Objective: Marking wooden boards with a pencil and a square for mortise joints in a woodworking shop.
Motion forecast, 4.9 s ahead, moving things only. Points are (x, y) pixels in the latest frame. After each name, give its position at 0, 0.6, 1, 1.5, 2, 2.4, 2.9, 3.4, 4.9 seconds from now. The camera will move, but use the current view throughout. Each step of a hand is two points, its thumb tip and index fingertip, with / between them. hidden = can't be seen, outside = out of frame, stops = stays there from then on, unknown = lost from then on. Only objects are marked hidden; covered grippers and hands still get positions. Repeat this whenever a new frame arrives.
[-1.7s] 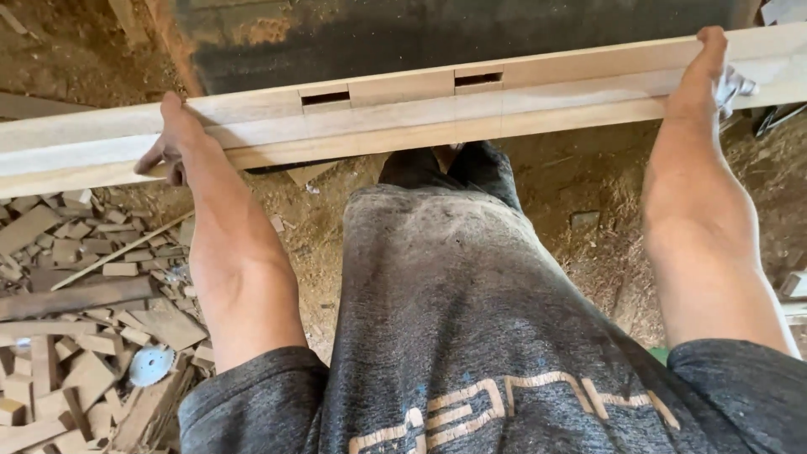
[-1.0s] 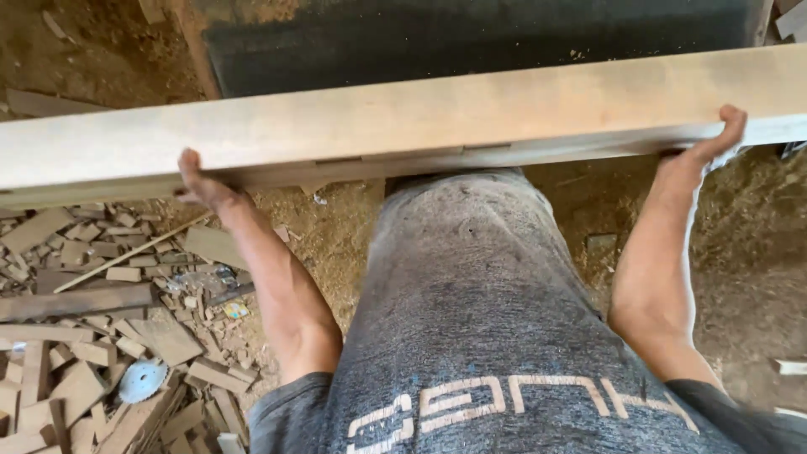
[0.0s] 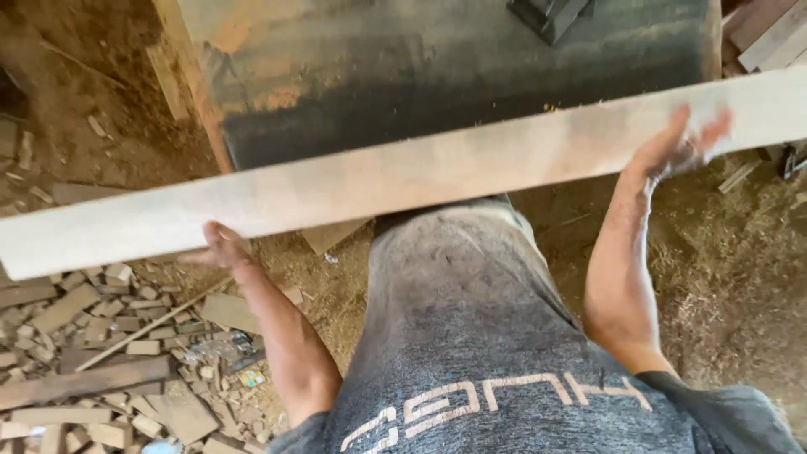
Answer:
long pale wooden board with mortise slots: (422, 170) (725, 32) stops
metal try square: (545, 18) (545, 18) (545, 18) (714, 21) (787, 33) outside outside (798, 68) outside
black pencil: hidden outside outside outside outside outside (797, 111) (806, 108) outside
left hand: (206, 221)/(193, 238) (467, 89)/(482, 66) (523, 52)/(543, 30) (760, 82)/(763, 54) outside outside outside outside outside
right hand: (675, 101)/(716, 105) outside/(560, 6) outside outside/(785, 90) outside/(805, 102) outside/(793, 103) outside/(778, 112) outside/(784, 111) outside

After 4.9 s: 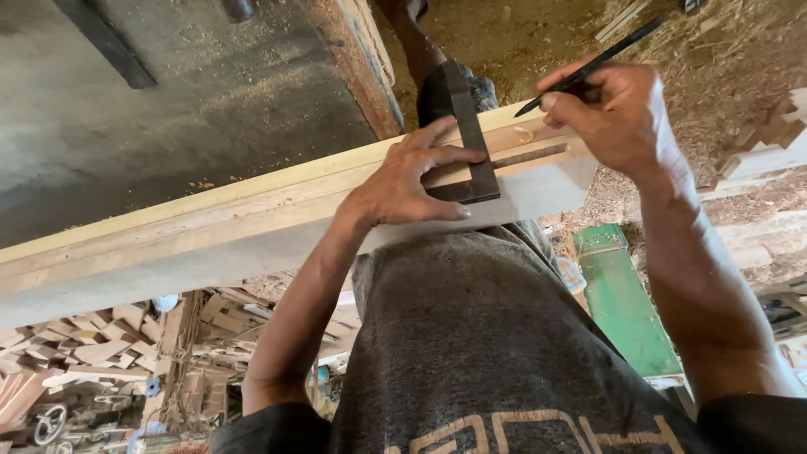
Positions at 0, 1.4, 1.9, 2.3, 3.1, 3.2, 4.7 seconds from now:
metal try square: (473, 145) (473, 150) (469, 151) (469, 150) (471, 146) (473, 146) (563, 127)
black pencil: (590, 67) (536, 79) (509, 77) (498, 80) (500, 102) (507, 99) (629, 41)
left hand: (464, 216)/(483, 159) (458, 208)/(473, 170) (465, 208)/(468, 177) (470, 206)/(470, 150) (468, 207)/(469, 142) (468, 208)/(470, 140) (556, 191)/(561, 135)
right hand: (548, 92)/(544, 96) (507, 102)/(504, 114) (491, 96)/(492, 110) (484, 99)/(482, 110) (485, 128)/(495, 143) (496, 115)/(497, 127) (594, 66)/(587, 76)

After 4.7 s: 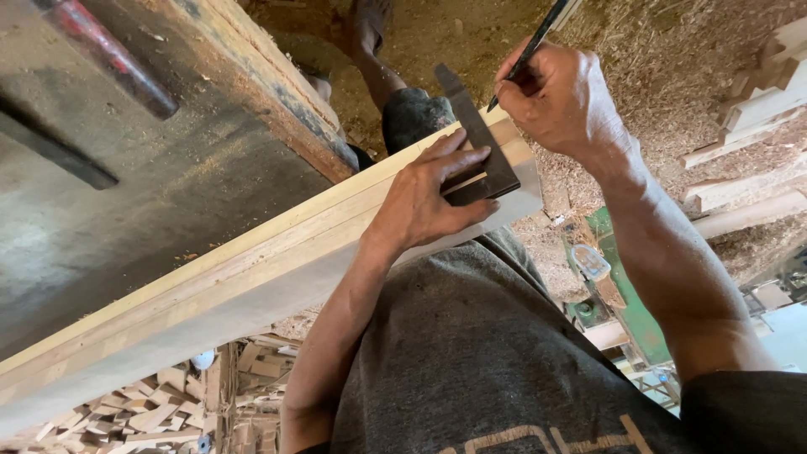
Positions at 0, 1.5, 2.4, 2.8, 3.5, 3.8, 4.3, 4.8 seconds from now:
metal try square: (483, 145) (484, 142) (477, 143) (478, 140) (223, 368) outside outside (230, 445)
black pencil: (530, 50) (527, 49) (499, 77) (518, 87) (531, 96) (303, 393) outside outside
left hand: (492, 206)/(488, 150) (482, 206)/(486, 170) (489, 209)/(481, 148) (488, 205)/(480, 148) (239, 403)/(212, 402) outside outside/(291, 452) (257, 450)/(257, 443)
right hand: (505, 80)/(502, 90) (507, 77)/(502, 91) (485, 103)/(489, 116) (507, 118)/(509, 123) (504, 106)/(500, 106) (300, 382)/(292, 384) outside outside

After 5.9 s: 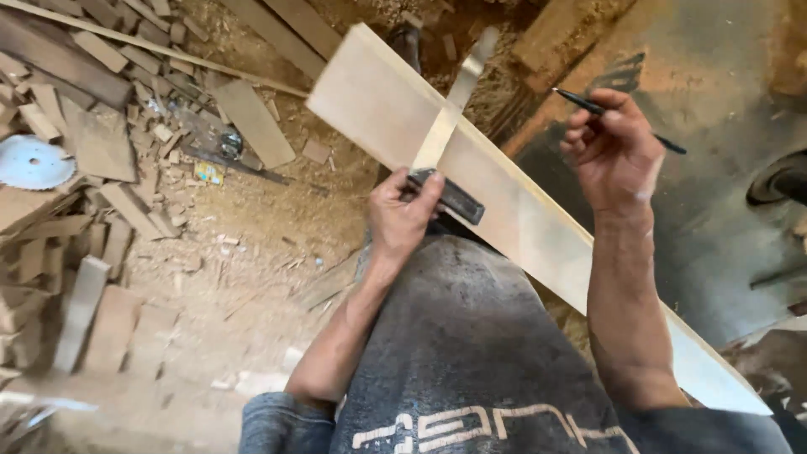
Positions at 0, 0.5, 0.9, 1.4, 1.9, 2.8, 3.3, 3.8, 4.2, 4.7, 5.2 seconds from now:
metal try square: (438, 141) (429, 77) (422, 77) (422, 77) (420, 76) (420, 66) (392, 45) (371, 26) (367, 24) stops
black pencil: (618, 121) (486, 37) (453, 46) (445, 41) (441, 41) (436, 12) outside outside outside outside outside
left hand: (439, 178)/(435, 189) (441, 108)/(437, 132) (436, 101)/(432, 126) (437, 102)/(432, 126) (435, 100)/(430, 123) (434, 93)/(430, 115) (409, 69)/(404, 94) (388, 52)/(375, 75) (381, 51)/(370, 72) stops
right hand: (608, 119)/(592, 97) (470, 48)/(459, 53) (439, 55)/(429, 61) (430, 51)/(424, 60) (426, 51)/(421, 59) (417, 34)/(414, 39) outside outside outside outside/(371, 2) outside

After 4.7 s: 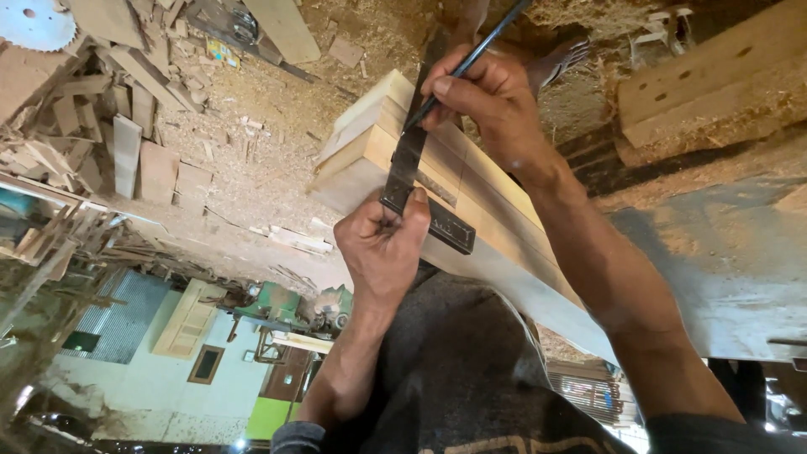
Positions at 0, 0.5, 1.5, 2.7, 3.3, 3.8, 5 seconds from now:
metal try square: (406, 158) (405, 157) (492, 213) (550, 450) (596, 428) (656, 391) (620, 332)
black pencil: (467, 64) (455, 51) (577, 6) (539, 395) (533, 390) (666, 427) (672, 327)
left hand: (419, 197)/(400, 241) (419, 195)/(398, 240) (495, 269)/(456, 294) (520, 435)/outside (551, 409)/(579, 431) (624, 362)/(653, 397) (610, 324)/(622, 332)
right hand: (434, 84)/(425, 87) (427, 72)/(423, 76) outside/(556, 11) (546, 391)/(550, 378) (544, 394)/(548, 379) (666, 414)/(668, 405) (646, 330)/(646, 324)

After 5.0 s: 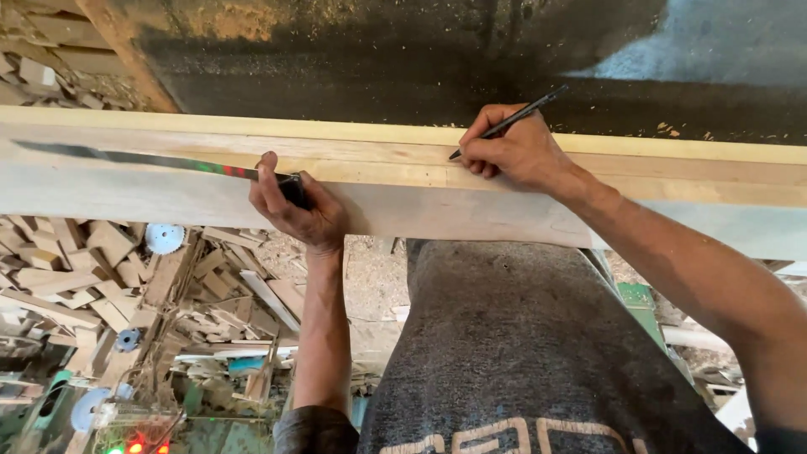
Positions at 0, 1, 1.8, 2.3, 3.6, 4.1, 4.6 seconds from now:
long pale wooden board with mortise slots: (429, 208) (429, 208) (429, 208) (429, 208) (478, 55) (457, 56) (457, 56)
long pale wooden board with dark knots: (422, 155) (422, 155) (422, 155) (422, 155) (422, 155) (467, 175) (460, 183)
metal try square: (202, 166) (226, 169) (240, 168) (287, 148) (367, 69) (366, 114) (331, 176)
black pencil: (508, 122) (634, 132) (629, 132) (671, 186) hidden (622, 199) (636, 204)
left hand: (303, 175)/(265, 169) (304, 174)/(266, 167) (300, 173)/(275, 170) (382, 217)/(369, 196) (407, 142)/(410, 105) (375, 209)/(399, 170) (384, 240)/(371, 229)
right hand: (461, 155)/(462, 148) (578, 157)/(580, 152) (570, 156)/(576, 160) (630, 186)/(647, 163) unknown

